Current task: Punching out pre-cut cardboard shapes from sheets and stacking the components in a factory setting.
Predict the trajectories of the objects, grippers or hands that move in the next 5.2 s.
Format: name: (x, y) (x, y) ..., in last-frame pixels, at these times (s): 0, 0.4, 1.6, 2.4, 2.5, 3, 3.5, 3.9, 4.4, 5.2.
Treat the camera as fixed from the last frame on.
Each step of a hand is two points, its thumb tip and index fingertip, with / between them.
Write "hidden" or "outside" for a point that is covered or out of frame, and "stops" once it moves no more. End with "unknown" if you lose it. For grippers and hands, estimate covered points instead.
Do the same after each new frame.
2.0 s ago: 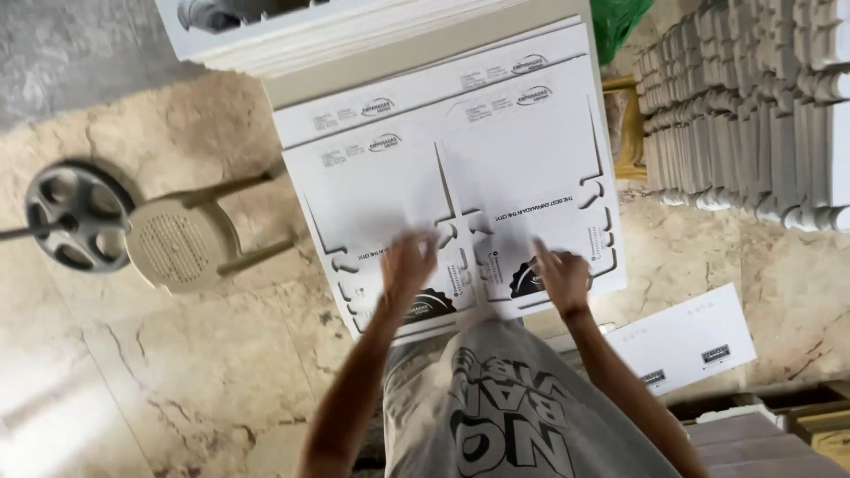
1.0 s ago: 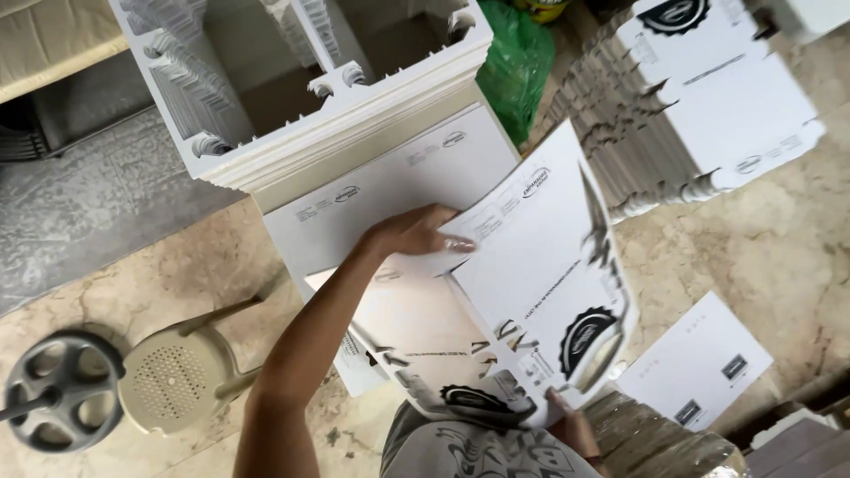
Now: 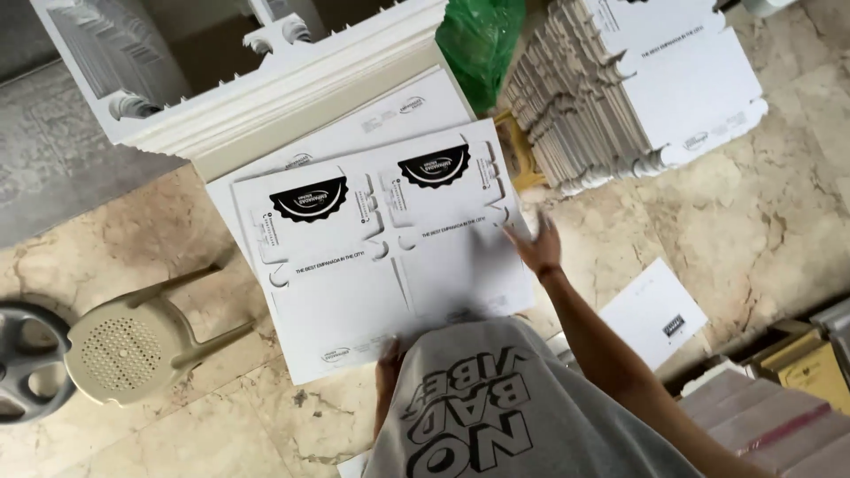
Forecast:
white die-cut cardboard sheet frame: (389, 250) (378, 234) (375, 228) (377, 223) (376, 220) (375, 230) (376, 225) (377, 225) (378, 225) (390, 229)
white box blank with black logo: (452, 232) (439, 211) (434, 200) (431, 197) (431, 191) (437, 204) (438, 202) (439, 202) (436, 199) (442, 208)
left hand: (403, 345)/(397, 333) (409, 346)/(416, 335) (508, 247)/(486, 204) (495, 242)/(489, 204) (491, 244)/(489, 209) (434, 274)/(454, 237) (424, 274)/(450, 238) (419, 269)/(455, 236) (427, 276)/(456, 235) (500, 301)/(496, 266)
right hand: (494, 223)/(517, 203) (515, 252)/(516, 250) (519, 250)/(521, 243) (518, 254)/(524, 253) (524, 252)/(533, 245) (456, 289)/(463, 307) (431, 302)/(438, 321) (432, 299)/(447, 317) (435, 304)/(440, 319) (523, 258)/(524, 255)

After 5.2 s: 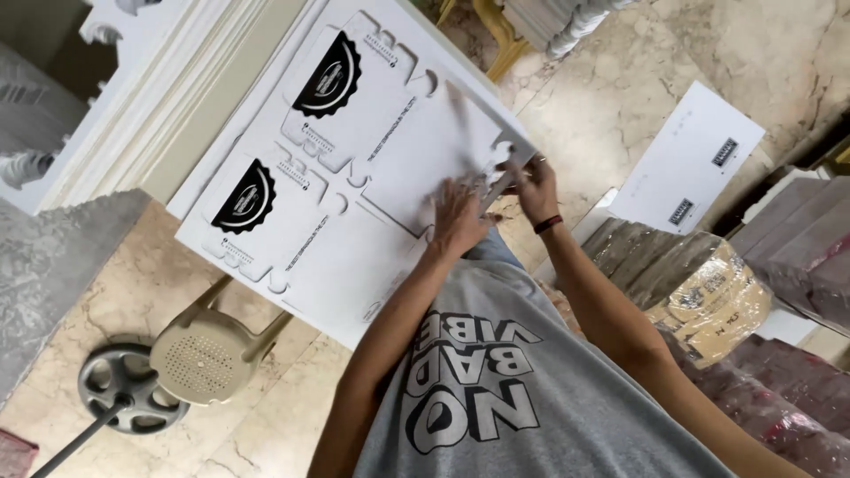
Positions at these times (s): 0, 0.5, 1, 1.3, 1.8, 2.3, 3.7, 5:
white die-cut cardboard sheet frame: (352, 189) (363, 177) (383, 154) (361, 169) (346, 178) (350, 177) (348, 201) (343, 194)
white box blank with black logo: (396, 143) (390, 132) (396, 126) (416, 108) outside outside hidden hidden
white box blank with black logo: (308, 243) (334, 231) (339, 204) (330, 222) (310, 239) (315, 235) (303, 257) (307, 247)
left hand: (499, 218)/(484, 179) (468, 223)/(465, 223) (449, 241)/(454, 234) (445, 250)/(448, 245) (485, 199)/(477, 192) (508, 179)/(497, 178) (398, 264)/(339, 245) (411, 262)/(371, 219)
right hand: (511, 159)/(513, 154) (500, 163)/(487, 174) (484, 159)/(469, 143) (515, 113)/(504, 108) outside outside (431, 265)/(427, 259) (419, 263)/(431, 269)

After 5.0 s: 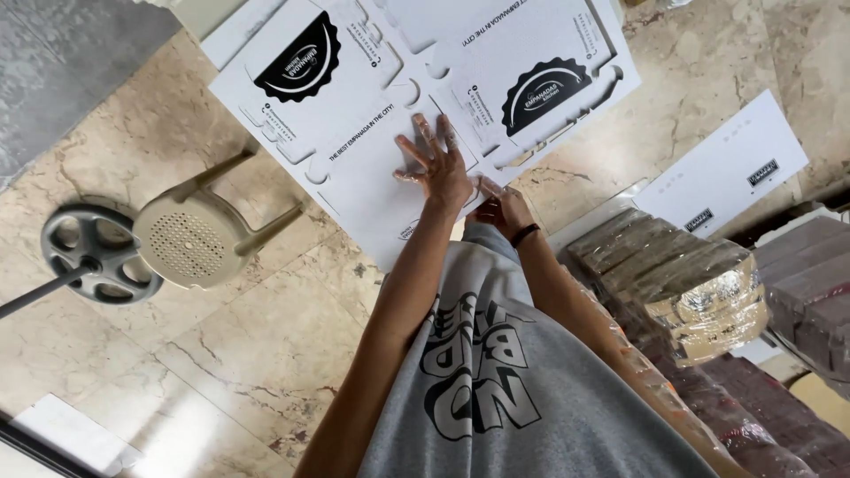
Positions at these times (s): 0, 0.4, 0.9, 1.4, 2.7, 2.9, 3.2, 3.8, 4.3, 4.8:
white die-cut cardboard sheet frame: (421, 82) (427, 81) (411, 80) (425, 78) (427, 109) (422, 98) (428, 87) (418, 84) (425, 84) (426, 83)
left hand: (467, 184)/(442, 121) (466, 185)/(445, 123) (451, 189)/(445, 135) (398, 226)/(411, 176) (362, 209)/(387, 176) (318, 200)/(296, 170) (335, 211)/(302, 203) (333, 209)/(303, 178) (334, 205)/(301, 163) (328, 207)/(297, 160)
right hand: (480, 186)/(489, 197) (472, 181)/(491, 201) (471, 192)/(473, 185) (448, 205)/(449, 214) (381, 262)/(386, 274) (381, 268)/(384, 279) (381, 265)/(385, 290) (645, 66)/(655, 66) (640, 68)/(645, 70) (648, 60)/(660, 64)

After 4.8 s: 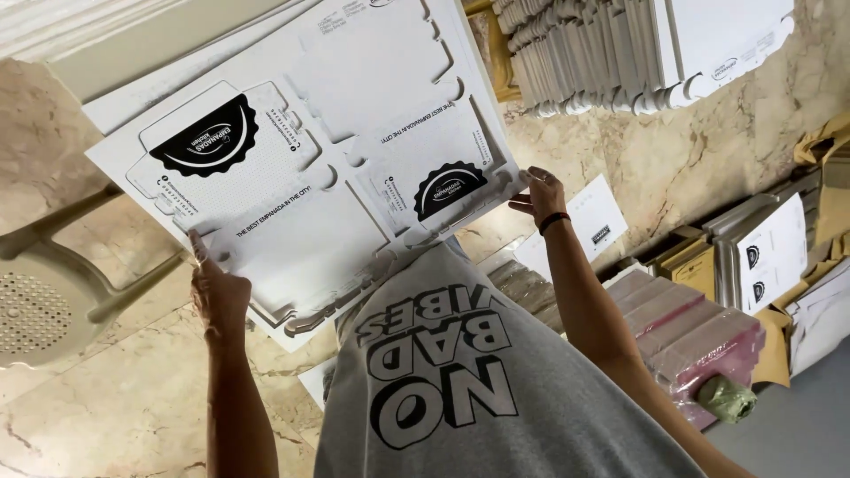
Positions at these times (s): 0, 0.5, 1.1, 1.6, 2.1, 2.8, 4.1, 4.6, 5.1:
white die-cut cardboard sheet frame: (339, 166) (343, 168) (345, 168) (340, 165) (341, 167) (348, 155) outside outside outside
left hand: (226, 283)/(191, 233) (226, 279)/(199, 239) (225, 279)/(195, 236) (216, 284)/(203, 240) (206, 274)/(203, 239) (192, 282)/(186, 237) outside outside outside
right hand: (523, 169)/(531, 170) (512, 169)/(522, 162) (494, 149)/(508, 119) (509, 131)/(504, 101) (473, 88)/(465, 66) (506, 84)/(487, 50) outside outside outside

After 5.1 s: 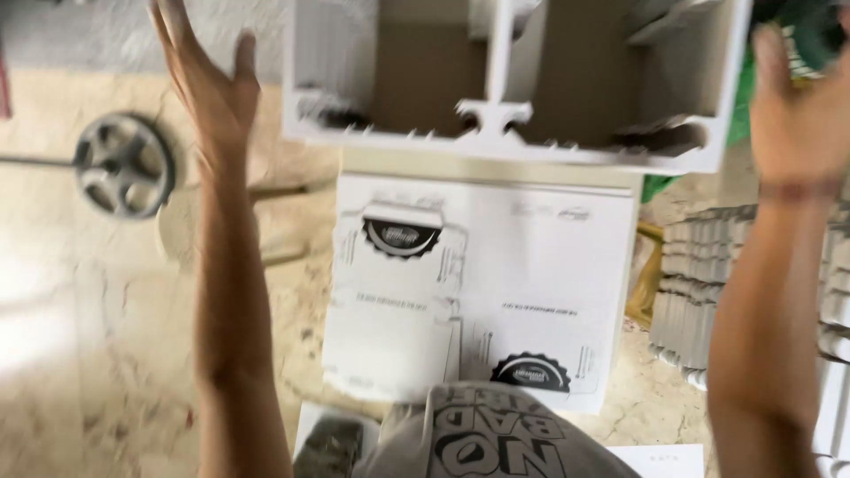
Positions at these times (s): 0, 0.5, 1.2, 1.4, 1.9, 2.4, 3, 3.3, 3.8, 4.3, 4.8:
white box blank with black logo: (396, 303) (402, 305) (374, 330) (377, 331) (403, 329) (663, 376) outside outside stops
bunch of white printed cardboard sheets: (478, 292) (478, 292) (478, 292) (478, 292) (478, 292) (478, 292) (478, 292) (478, 292) (462, 272) stops
left hand: (265, 51)/(189, 11) (359, 363)/(333, 341) (313, 374)/(309, 347) (304, 380)/(300, 353) (352, 354)/(344, 345) (567, 419)/(556, 404) (729, 444)/(721, 421) (467, 362)/(475, 360) (339, 370)/(346, 358) (517, 241)/(528, 210) (549, 203)/(559, 176)
right hand: (752, 52)/(829, 22) (446, 371)/(457, 329) (434, 365)/(440, 342) (440, 368)/(444, 345) (472, 382)/(477, 365) (732, 433)/(749, 426) outside outside (607, 369)/(614, 368) (599, 403)/(577, 397) (593, 383)/(580, 383)

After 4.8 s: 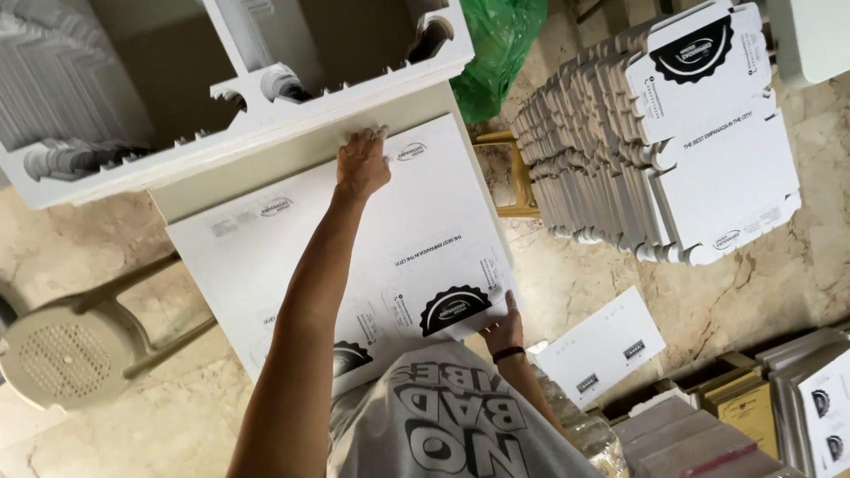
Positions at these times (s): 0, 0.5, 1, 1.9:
bunch of white printed cardboard sheets: (352, 266) (366, 263) (362, 261) (348, 248)
left hand: (390, 159)/(386, 130) (262, 371)/(253, 359) (264, 409)/(255, 392) (258, 398)/(248, 382)
right hand: (511, 293)/(506, 299) (509, 317)/(507, 293) (500, 294)/(505, 298) (501, 297)/(496, 292)

